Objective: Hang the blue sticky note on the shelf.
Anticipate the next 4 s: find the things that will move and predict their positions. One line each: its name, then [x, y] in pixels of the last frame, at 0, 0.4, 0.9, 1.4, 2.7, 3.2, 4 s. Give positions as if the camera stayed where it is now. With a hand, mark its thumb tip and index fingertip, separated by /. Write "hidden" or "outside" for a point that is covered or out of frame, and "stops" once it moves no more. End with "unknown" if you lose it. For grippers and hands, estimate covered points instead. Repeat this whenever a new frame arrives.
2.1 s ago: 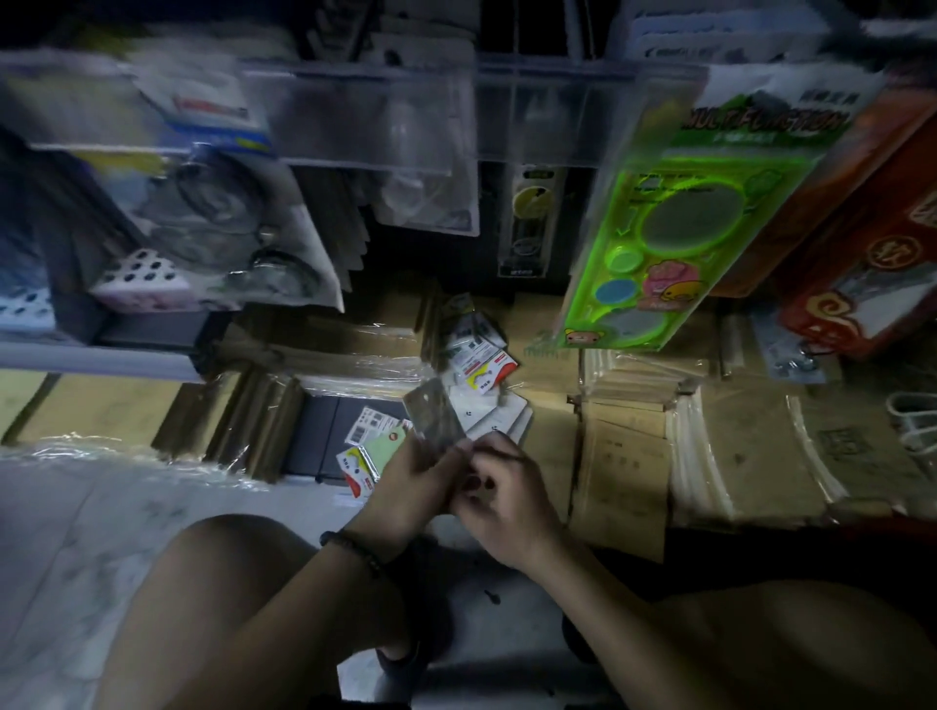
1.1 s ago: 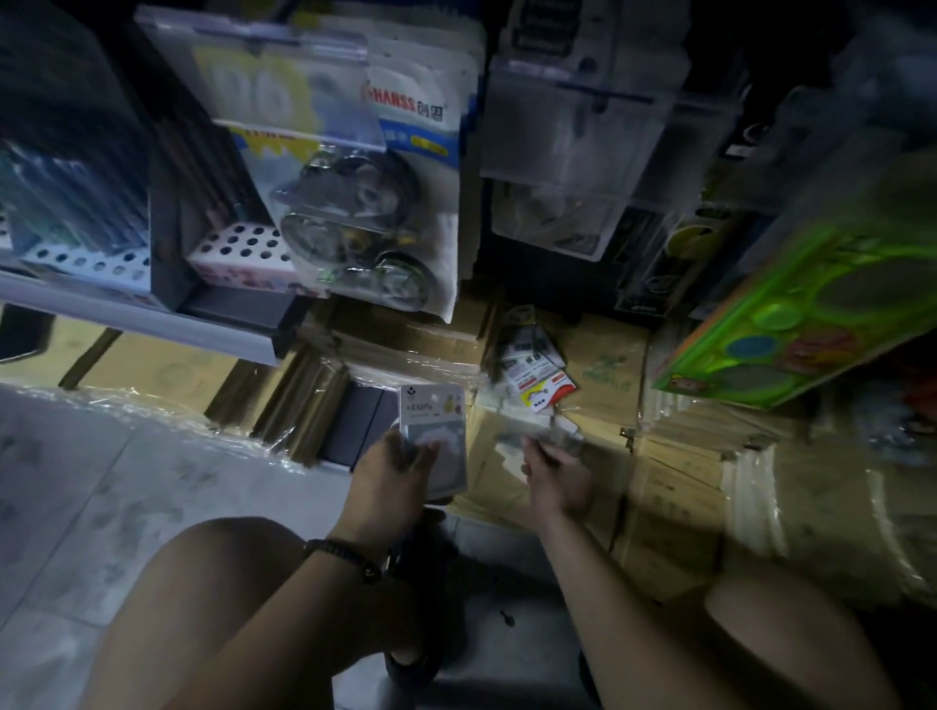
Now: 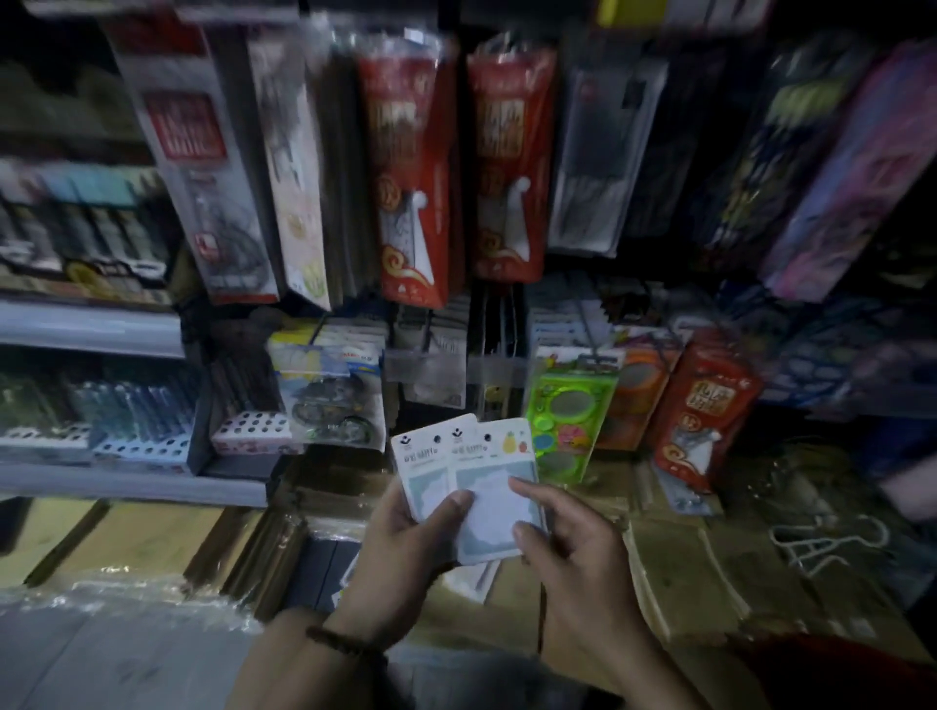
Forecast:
blue sticky note pack: [429, 471] [543, 242] outside outside outside outside outside
blue sticky note pack: [495, 490] [669, 249] outside outside outside hidden hidden
left hand: [458, 498]/[459, 465] [594, 285]/[594, 202] outside outside outside outside outside
right hand: [518, 525]/[510, 486] [707, 305]/[721, 232] outside outside outside outside outside

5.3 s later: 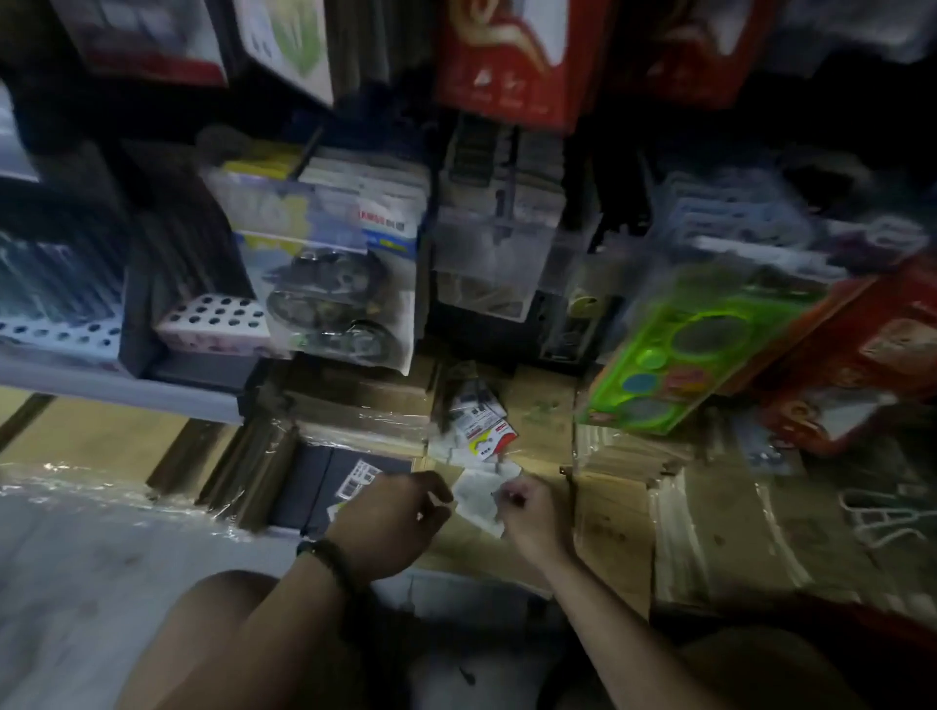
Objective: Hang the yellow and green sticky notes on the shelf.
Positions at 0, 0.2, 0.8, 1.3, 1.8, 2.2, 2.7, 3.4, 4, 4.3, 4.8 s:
yellow sticky note pack: hidden hidden hidden [480, 432] [493, 439] [500, 469] [537, 484] [689, 417] [905, 211] hidden hidden
green sticky note pack: [483, 427] [483, 427] [483, 427] [490, 463] [514, 508] [517, 556] [472, 533] [521, 452] [618, 151] hidden hidden
green sticky note pack: [468, 392] [468, 392] [462, 388] [491, 404] [531, 413] [563, 462] [656, 540] [712, 553] hidden hidden hidden
right hand: [494, 499]/[493, 503] [476, 443]/[488, 436] [465, 396]/[485, 392] [497, 428]/[499, 433] [535, 459]/[533, 449] [544, 506]/[540, 485] [552, 575]/[559, 541] [740, 466]/[757, 402] outside unknown

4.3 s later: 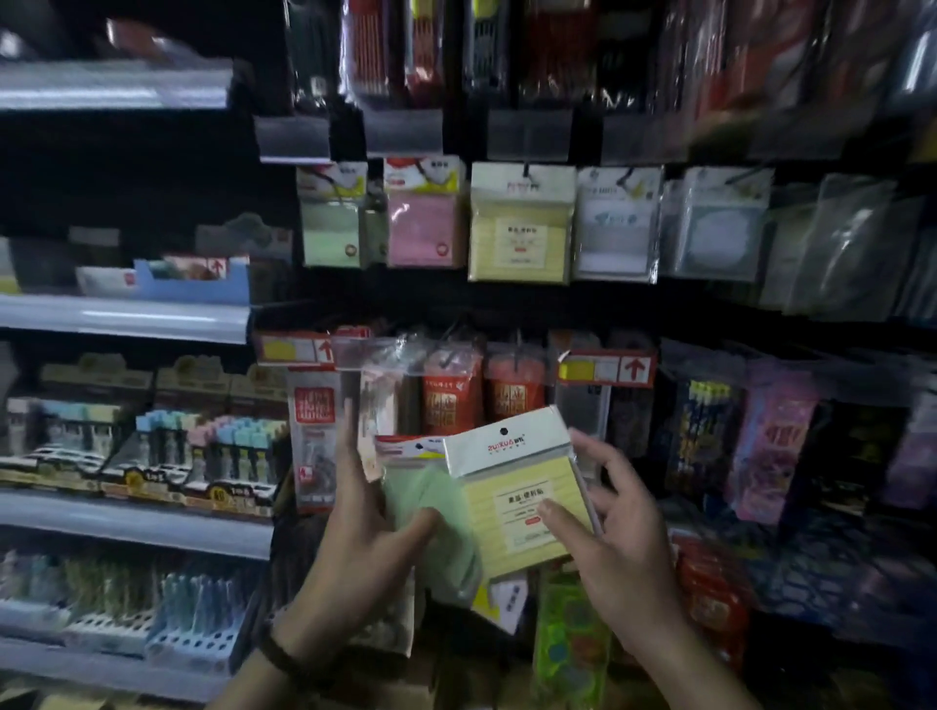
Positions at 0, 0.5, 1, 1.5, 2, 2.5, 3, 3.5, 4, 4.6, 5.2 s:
yellow sticky note pack: [521, 493] [551, 300] [525, 212] [522, 220] stops
green sticky note pack: [425, 505] [425, 379] [418, 316] [434, 313] [431, 287] [372, 285] [290, 260] [304, 239] [299, 201] [312, 214] [312, 200]
green sticky note pack: [471, 583] [435, 295] hidden hidden hidden [285, 285] [226, 334] [237, 300] [233, 277] [249, 279] [242, 250]
left hand: [429, 515]/[375, 401] [439, 321]/[492, 266] [451, 245]/[510, 156] [469, 242]/[505, 167] [405, 250]/[429, 191] [338, 300]/[323, 243] [264, 260]/[278, 274] [283, 271]/[267, 190] [288, 241]/[274, 155] [306, 238]/[298, 175] [234, 201]/[231, 189]
right hand: [542, 509]/[567, 444] [571, 314]/[587, 256] [547, 232]/[565, 180] [540, 221]/[558, 174] [514, 264]/[533, 233] [418, 279]/[405, 278] [328, 226]/[344, 189] [339, 242]/[334, 204] [330, 195]/[332, 162] [338, 202]/[346, 177] [303, 237]/[321, 206]

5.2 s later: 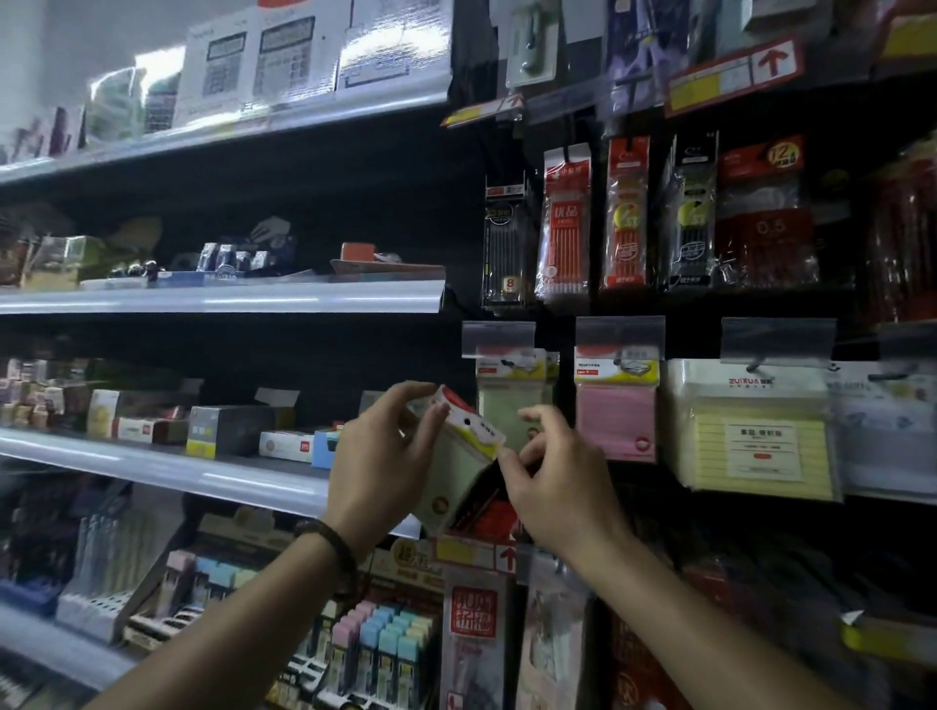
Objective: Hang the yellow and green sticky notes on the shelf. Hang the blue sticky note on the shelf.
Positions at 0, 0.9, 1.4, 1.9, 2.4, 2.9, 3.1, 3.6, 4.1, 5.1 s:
green sticky note pack: [451, 460] [495, 407] [498, 397] [502, 400] stops
left hand: [441, 403]/[435, 387] [467, 405]/[472, 374] [471, 387]/[472, 358] [476, 399]/[484, 365] [497, 501]/[500, 472] outside outside outside outside outside
right hand: [502, 438]/[519, 403] [524, 393]/[515, 371] [527, 372]/[518, 367] [507, 429]/[522, 349] [558, 552]/[550, 532] outside outside outside outside outside

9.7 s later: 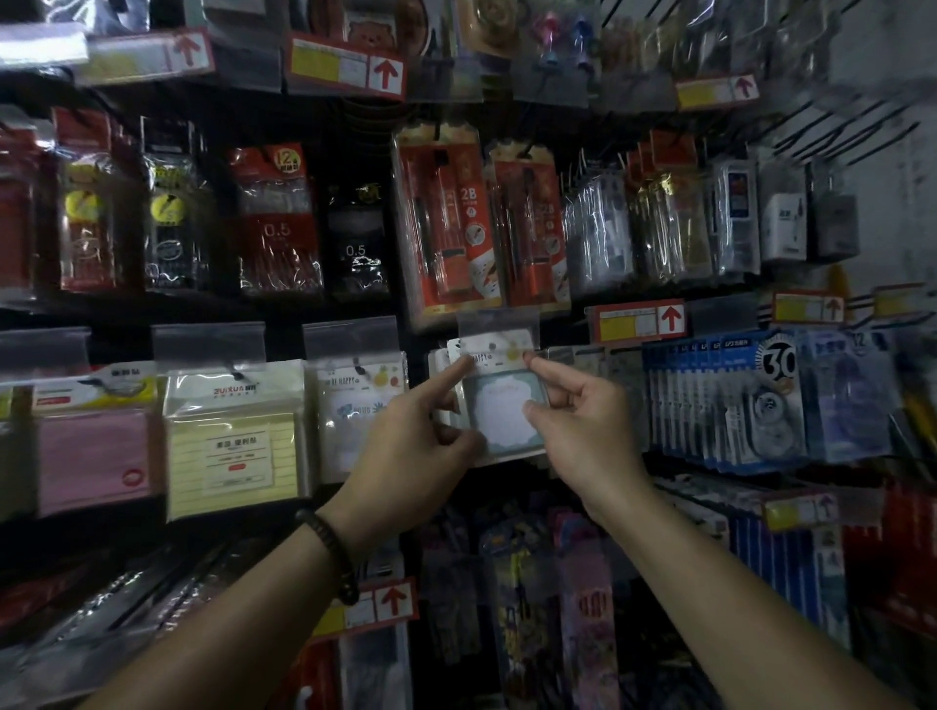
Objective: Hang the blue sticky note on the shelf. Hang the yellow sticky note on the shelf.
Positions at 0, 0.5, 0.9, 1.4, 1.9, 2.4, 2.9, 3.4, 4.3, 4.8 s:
blue sticky note pack: [501, 395] [480, 401] stops
left hand: [477, 435]/[468, 348] [480, 432]/[457, 352] [462, 536]/[467, 494] outside outside outside unknown
right hand: [528, 406]/[530, 354] [489, 418]/[504, 355] [489, 473]/[495, 436] outside outside outside outside outside outside outside

